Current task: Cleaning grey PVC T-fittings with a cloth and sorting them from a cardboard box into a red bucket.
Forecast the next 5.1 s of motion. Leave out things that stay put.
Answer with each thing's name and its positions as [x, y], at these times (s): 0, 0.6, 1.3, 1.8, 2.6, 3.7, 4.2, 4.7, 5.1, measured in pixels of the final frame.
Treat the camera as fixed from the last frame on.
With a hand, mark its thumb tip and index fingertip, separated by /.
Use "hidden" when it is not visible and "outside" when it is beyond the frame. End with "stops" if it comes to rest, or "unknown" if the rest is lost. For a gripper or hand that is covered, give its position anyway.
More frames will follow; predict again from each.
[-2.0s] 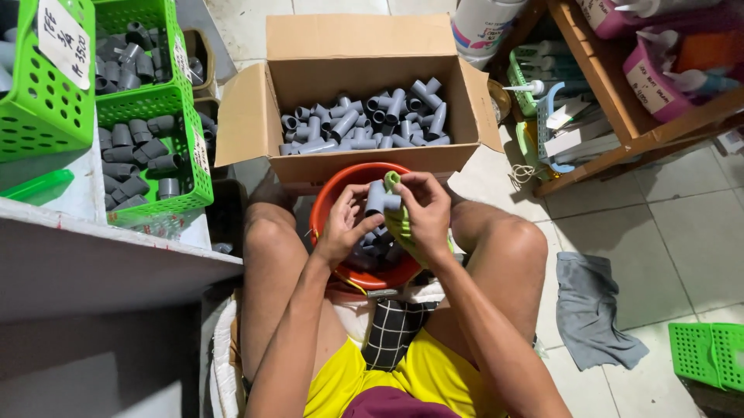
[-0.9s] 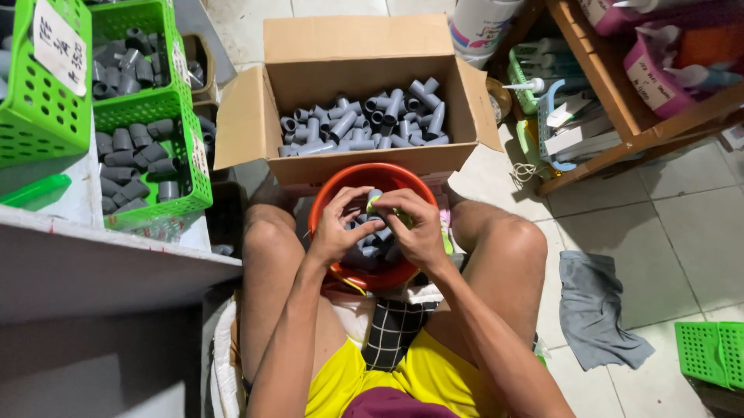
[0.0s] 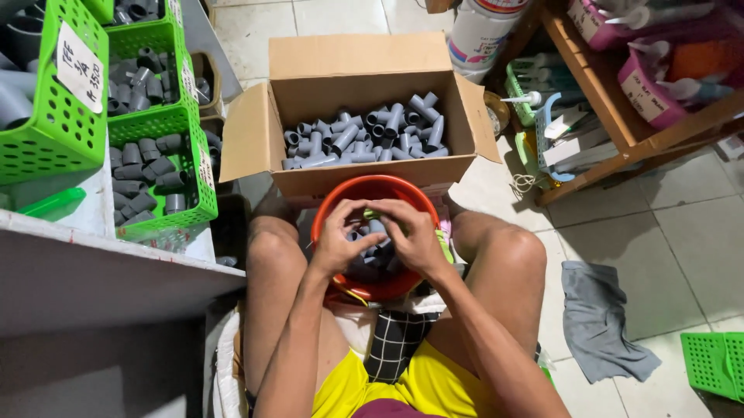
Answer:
grey PVC T-fitting: [375, 228] [368, 227] [379, 231] [367, 213] [381, 235] [384, 236] [368, 208] [385, 236] [381, 233]
lime green cloth: [414, 233] [424, 243] [398, 232] [397, 238] [403, 250] [410, 248] [400, 242] [411, 251] [409, 251]
left hand: [385, 239]/[373, 203] [377, 234]/[365, 197] [387, 245]/[378, 203] [379, 240]/[367, 197] [389, 252]/[381, 211] [394, 255]/[383, 208] [381, 236]/[364, 193] [393, 256]/[382, 212] [392, 251]/[381, 207]
right hand: [383, 217]/[368, 206] [377, 220]/[356, 202] [377, 218]/[376, 204] [374, 229]/[370, 224] [381, 218]/[378, 210] [381, 217]/[378, 210] [373, 229]/[371, 223] [380, 212]/[377, 207] [377, 216]/[374, 209]

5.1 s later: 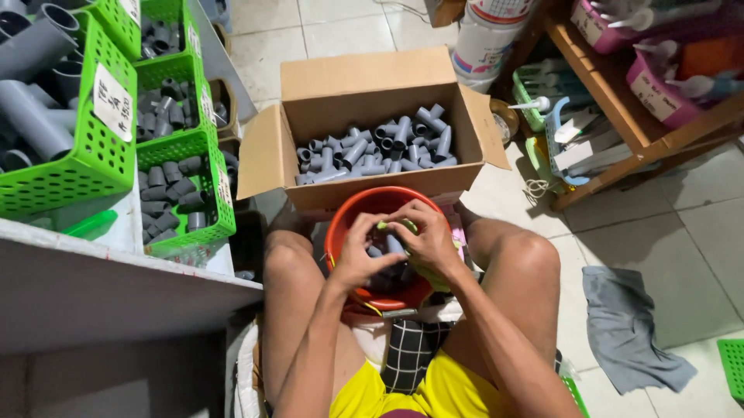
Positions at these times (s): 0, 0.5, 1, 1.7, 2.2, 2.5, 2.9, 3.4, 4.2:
grey PVC T-fitting: [393, 243] [373, 216] [370, 215] [375, 213] [397, 232] [398, 236] [393, 219] [386, 219] [385, 233]
lime green cloth: [421, 260] [407, 248] [404, 249] [415, 248] [422, 246] [423, 250] [423, 244] [419, 243] [427, 242]
left hand: [405, 260]/[392, 218] [387, 241]/[365, 198] [389, 232]/[357, 197] [391, 231]/[362, 206] [402, 252]/[385, 214] [405, 257]/[392, 218] [403, 240]/[380, 204] [399, 240]/[373, 203] [396, 233]/[383, 245]
right hand: [388, 226]/[384, 220] [383, 235]/[379, 226] [390, 229]/[390, 215] [393, 228]/[396, 223] [422, 209]/[425, 208] [408, 212]/[409, 207] [407, 219]/[411, 203] [401, 220]/[408, 204] [403, 222]/[403, 238]

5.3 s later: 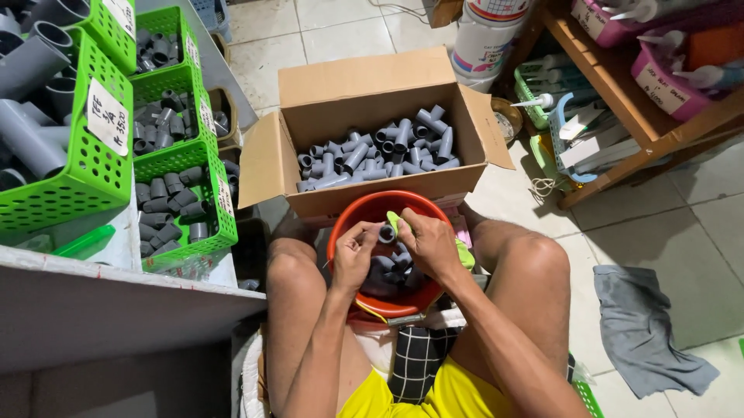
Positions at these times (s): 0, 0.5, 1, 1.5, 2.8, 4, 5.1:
lime green cloth: [425, 239] [437, 244] [440, 239] [441, 244] [427, 237] [430, 233] [433, 235]
left hand: [380, 225]/[387, 225] [389, 228]/[377, 216] [397, 243]/[395, 231] [383, 233]/[385, 219] [385, 233]/[389, 221] [394, 238]/[387, 216] [386, 233]/[385, 233]
right hand: [397, 222]/[407, 233] [403, 215]/[406, 232] [409, 215]/[407, 225] [408, 217]/[404, 223] [401, 220]/[401, 221] [403, 217]/[404, 215] [408, 210]/[405, 215]

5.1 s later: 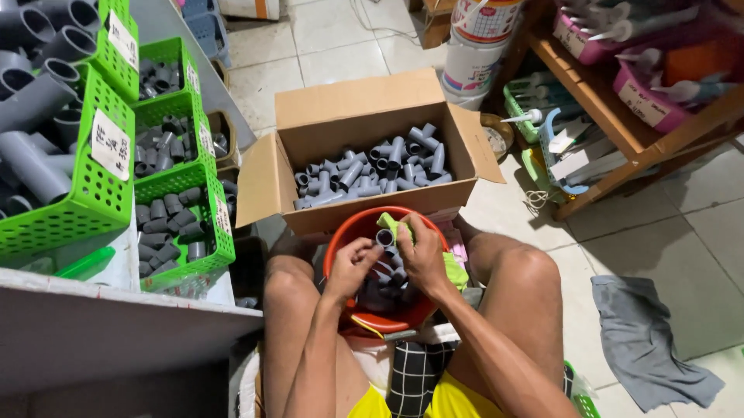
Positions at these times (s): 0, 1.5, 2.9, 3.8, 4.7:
grey PVC T-fitting: [385, 240] [384, 235] [361, 230] [371, 230] [375, 223]
left hand: [379, 248]/[379, 248] [388, 257]/[365, 213] [367, 240]/[350, 212] [375, 242]/[362, 209] [376, 231]/[374, 212]
right hand: [400, 225]/[398, 230] [400, 222]/[399, 233] [375, 244]/[379, 225] [389, 238]/[390, 232] [392, 230]/[390, 218]

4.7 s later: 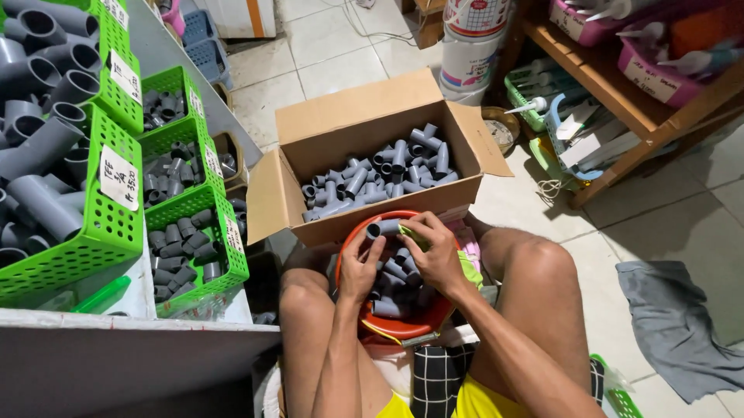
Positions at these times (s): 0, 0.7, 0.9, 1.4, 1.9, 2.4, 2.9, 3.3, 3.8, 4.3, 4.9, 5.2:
grey PVC T-fitting: [382, 229] [379, 233] [381, 235] [360, 231] [370, 237] [372, 243] [372, 250] [375, 251] stops
lime green cloth: [442, 252] [438, 252] [435, 252] [429, 235] [428, 244] [414, 255] [430, 264] [432, 266] [436, 251] [427, 255] [437, 262] [440, 265]
left hand: [384, 237]/[381, 218] [379, 250]/[370, 227] [372, 244]/[371, 234] [365, 240]/[341, 216] [366, 243]/[361, 218] [374, 243]/[378, 227] [377, 252]/[380, 236] [382, 255]/[381, 241] [392, 257]/[384, 239] [387, 250]/[387, 231] [387, 262]/[387, 244] [388, 263]/[386, 244]
right hand: [399, 235]/[396, 223] [396, 243]/[393, 230] [394, 244]/[392, 229] [414, 228]/[413, 215] [417, 217]/[429, 218] [400, 234]/[394, 231] [401, 248]/[389, 240] [399, 248]/[396, 243] [401, 252]/[396, 235] [400, 240]/[390, 236] [397, 247]/[395, 242] [396, 245]/[392, 246]

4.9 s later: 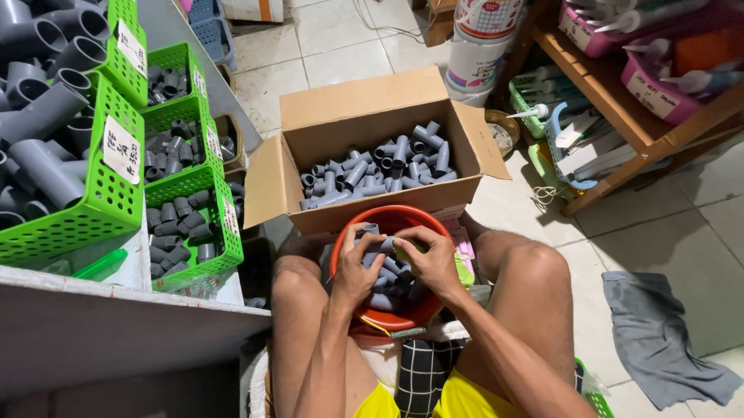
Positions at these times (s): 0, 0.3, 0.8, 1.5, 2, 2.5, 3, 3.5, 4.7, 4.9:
grey PVC T-fitting: [375, 240] [376, 242] [372, 242] [358, 227] [363, 230] [366, 237] [356, 240] stops
lime green cloth: [432, 259] [436, 262] [436, 263] [410, 242] [410, 240] [416, 255] [423, 265] [426, 269] [418, 273] [418, 266]
left hand: [383, 256]/[384, 238] [384, 257]/[383, 237] [381, 260]/[382, 243] [345, 232]/[346, 224] [348, 226]/[355, 216] [351, 234]/[356, 224] [378, 240]/[362, 228] [381, 246]/[367, 239] stops
right hand: [395, 241]/[392, 236] [394, 239]/[390, 240] [391, 252]/[386, 243] [401, 232]/[395, 210] [410, 225]/[402, 203] [396, 240]/[393, 215] [382, 247]/[372, 242] [379, 250]/[378, 250] [384, 260]/[375, 253] [383, 251]/[381, 238]

